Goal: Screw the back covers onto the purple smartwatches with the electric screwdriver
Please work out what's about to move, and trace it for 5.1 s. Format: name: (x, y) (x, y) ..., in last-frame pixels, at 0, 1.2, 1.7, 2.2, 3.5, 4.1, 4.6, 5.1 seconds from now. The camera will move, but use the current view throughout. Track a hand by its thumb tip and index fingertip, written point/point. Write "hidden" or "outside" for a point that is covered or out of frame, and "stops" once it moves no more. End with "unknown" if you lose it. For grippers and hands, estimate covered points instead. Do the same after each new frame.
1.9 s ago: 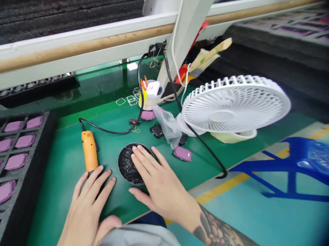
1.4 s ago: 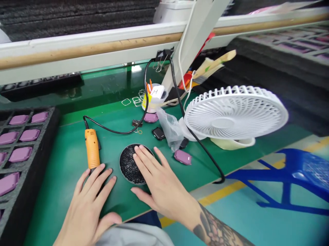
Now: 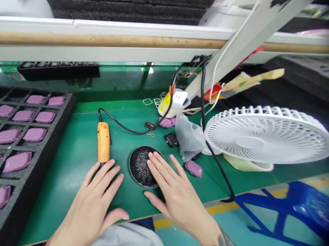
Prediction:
round perforated screw tray: (145, 167) (145, 167) (147, 167) (149, 167) (150, 175) (146, 169) (146, 166) (144, 166)
left hand: (130, 212)/(124, 177) (128, 205)/(124, 178) (128, 206)/(125, 178) (128, 208)/(123, 175) (137, 206)/(134, 172) (139, 207)/(130, 169) (137, 206)/(132, 168) (135, 203)/(131, 168)
right hand: (147, 186)/(145, 162) (168, 154)/(168, 151) (143, 185)/(157, 150) (147, 185)/(152, 154) (144, 185)/(158, 153) (141, 180)/(154, 149) stops

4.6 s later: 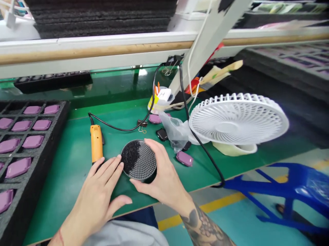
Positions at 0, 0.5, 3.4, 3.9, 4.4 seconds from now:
orange electric screwdriver: (97, 146) (97, 146) (97, 108) (157, 109) (116, 133)
right hand: (133, 174)/(144, 140) (134, 175)/(143, 142) (99, 121)/(118, 101) (155, 113)/(146, 106) (144, 143)/(146, 127)

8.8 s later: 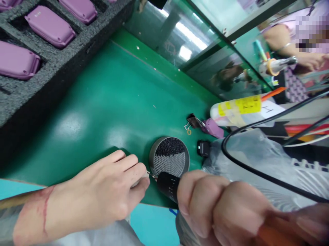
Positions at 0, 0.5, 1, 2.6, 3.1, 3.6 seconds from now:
orange electric screwdriver: hidden hidden (319, 218) hidden hidden (304, 224)
left hand: (137, 182)/(146, 179) (140, 186)/(138, 183) (128, 187)/(138, 189) (135, 183)/(144, 182) (133, 180)/(141, 180) (131, 184)/(143, 185)

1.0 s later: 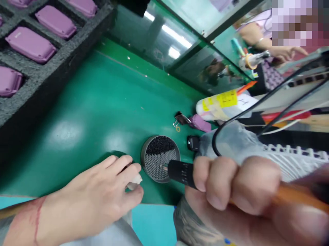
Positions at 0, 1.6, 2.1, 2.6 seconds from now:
orange electric screwdriver: (267, 193) hidden hidden (257, 200)
left hand: (123, 188)/(133, 189) (129, 184)/(138, 182) (127, 181)/(135, 180) (124, 185)/(137, 185)

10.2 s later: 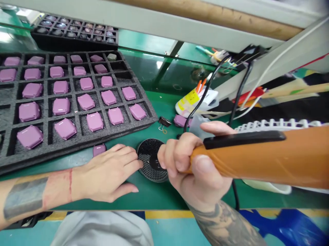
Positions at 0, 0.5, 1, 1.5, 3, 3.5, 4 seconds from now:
orange electric screwdriver: (247, 157) (219, 155) (218, 154) (218, 143) hidden hidden (186, 143)
round perforated screw tray: (153, 161) (157, 163) (160, 168) stops
purple smartwatch: (99, 150) (99, 150) (99, 150) hidden (128, 171) (130, 173) (131, 175)
left hand: (138, 186)/(141, 170) (138, 194)/(140, 175) (125, 182)/(137, 176) (104, 173)/(112, 158) (134, 187)/(134, 183) (136, 183)/(127, 189) (125, 193)/(134, 190)
right hand: (195, 152)/(205, 129) (201, 148)/(219, 129) (187, 160)/(203, 125) (190, 143)/(206, 131) unknown

